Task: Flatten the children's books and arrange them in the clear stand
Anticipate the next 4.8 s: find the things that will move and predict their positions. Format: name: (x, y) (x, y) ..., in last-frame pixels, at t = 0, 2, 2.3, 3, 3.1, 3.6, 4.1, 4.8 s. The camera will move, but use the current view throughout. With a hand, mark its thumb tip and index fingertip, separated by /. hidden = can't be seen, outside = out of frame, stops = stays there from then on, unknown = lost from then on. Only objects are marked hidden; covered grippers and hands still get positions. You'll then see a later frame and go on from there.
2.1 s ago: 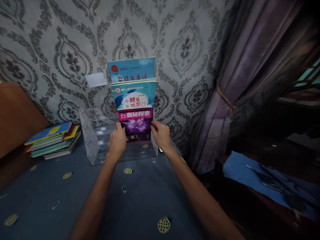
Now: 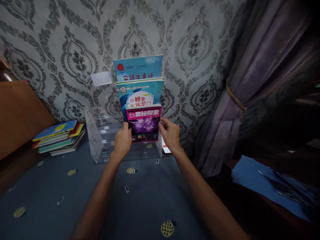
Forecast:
blue book with yellow heart: (55, 129) (55, 129) (55, 129) (52, 131) (54, 134) (52, 138) (49, 157) (67, 180)
black glossy book: hidden hidden hidden hidden hidden (66, 128) (66, 128) (57, 145)
left hand: (129, 129)/(131, 128) (110, 134)/(112, 128) (70, 131)/(69, 128) (66, 133)/(67, 132) (59, 141)/(59, 140) (60, 149)/(61, 139) (44, 179)/(51, 164) (54, 162)/(50, 159)

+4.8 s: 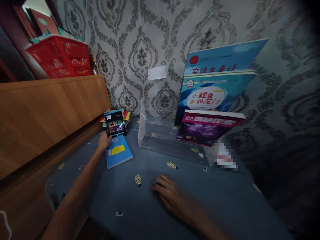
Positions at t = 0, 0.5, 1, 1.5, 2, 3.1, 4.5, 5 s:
blue book with yellow heart: (118, 151) (118, 151) (118, 151) (120, 155) (139, 172) (196, 201) (192, 205) (195, 209)
black glossy book: (115, 123) (115, 118) (115, 115) stops
left hand: (112, 135)/(109, 132) (109, 120)/(109, 121) (112, 125)/(109, 125) (111, 144)/(112, 142) (126, 159)/(123, 157) (171, 179)/(178, 174) (171, 178)/(180, 179) (175, 182)/(181, 179)
right hand: (160, 190)/(151, 194) (161, 190)/(152, 192) (159, 189)/(152, 192) (163, 183)/(155, 183) (190, 181)/(179, 176) (175, 193)/(172, 177) (215, 232)/(214, 216) (173, 183)/(173, 167)

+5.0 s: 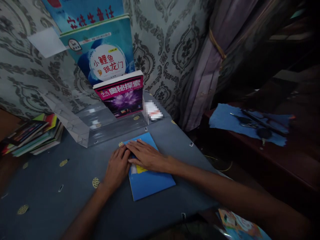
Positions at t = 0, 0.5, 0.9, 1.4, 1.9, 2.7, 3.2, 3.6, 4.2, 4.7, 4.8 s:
blue book with yellow heart: (147, 165) (147, 166) (146, 166) (145, 165) (144, 163) (139, 152) (139, 151) stops
left hand: (129, 158)/(132, 151) (129, 156)/(131, 150) (130, 152)/(131, 145) (147, 146)/(149, 139) (169, 194)/(168, 162) (161, 171)/(161, 152) (148, 144)/(149, 134) (147, 143)/(148, 135) (160, 178)/(162, 164) (127, 153)/(127, 144) (127, 153)/(127, 144)
right hand: (125, 161)/(122, 147) (145, 143)/(139, 136) (149, 132)/(143, 130) (150, 127)/(144, 126) (150, 129)/(143, 127) (150, 127)/(145, 128) (151, 127)/(145, 127) (150, 128)/(144, 128) (148, 134)/(143, 131) (134, 154)/(130, 147) (134, 156)/(129, 149)

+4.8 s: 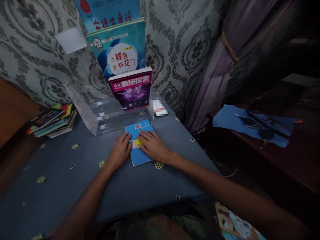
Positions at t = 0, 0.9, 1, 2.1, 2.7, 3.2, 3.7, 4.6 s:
blue book with yellow heart: (142, 142) (141, 143) (142, 142) (138, 131) (141, 145) (142, 143) stops
left hand: (132, 142)/(132, 135) (131, 150)/(139, 150) (133, 151)/(142, 152) (123, 130)/(128, 130) (130, 135)/(130, 131) (129, 137)/(130, 134) (129, 137)/(131, 132) (129, 137)/(130, 131)
right hand: (138, 145)/(134, 139) (148, 149)/(142, 142) (149, 149)/(143, 141) (150, 141)/(145, 137) (148, 144)/(155, 149) (146, 140)/(154, 145) (150, 134)/(153, 138) (144, 129)/(140, 125)

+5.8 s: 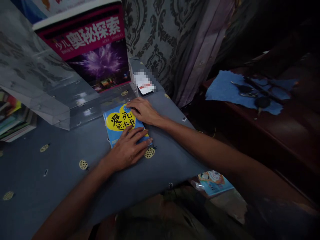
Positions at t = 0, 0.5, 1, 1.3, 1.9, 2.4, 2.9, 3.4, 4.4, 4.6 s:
blue book with yellow heart: (126, 129) (121, 133) (111, 137) (112, 137) (112, 137) (111, 137) (112, 140) stops
left hand: (146, 147)/(153, 141) (147, 159)/(143, 154) (131, 136)/(125, 133) (132, 132)/(126, 130) (131, 129)/(126, 132) (132, 134)/(127, 130) (111, 176)/(116, 150) (109, 171)/(114, 155) (99, 146)/(100, 137) (102, 139)/(102, 130)
right hand: (131, 109)/(124, 107) (129, 109)/(128, 111) (129, 104)/(129, 112) (133, 103)/(131, 111) (137, 98)/(133, 107) (130, 115)/(136, 122) (131, 118)/(131, 120) (114, 151)/(112, 149) (109, 174)/(104, 151) (108, 175)/(104, 152)

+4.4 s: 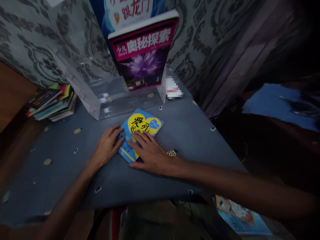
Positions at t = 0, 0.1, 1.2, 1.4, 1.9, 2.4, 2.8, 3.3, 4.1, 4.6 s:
blue book with yellow heart: (138, 135) (137, 135) (136, 143) (137, 143) (141, 135) (148, 111) (148, 111) (154, 119) (150, 117) (150, 120)
left hand: (123, 138)/(125, 130) (127, 132)/(127, 124) (135, 121)/(130, 124) (134, 119)/(129, 124) (126, 113)/(124, 119) (114, 100)/(126, 103) (130, 113)/(133, 110) (138, 122)/(136, 116) stops
right hand: (129, 165)/(127, 143) (128, 165)/(127, 144) (145, 138)/(144, 122) (147, 134)/(147, 118) (149, 125)/(146, 124) (157, 121)/(152, 114) (156, 120)/(155, 113) (163, 125)/(161, 114) (163, 123)/(162, 108) (165, 123)/(162, 110)

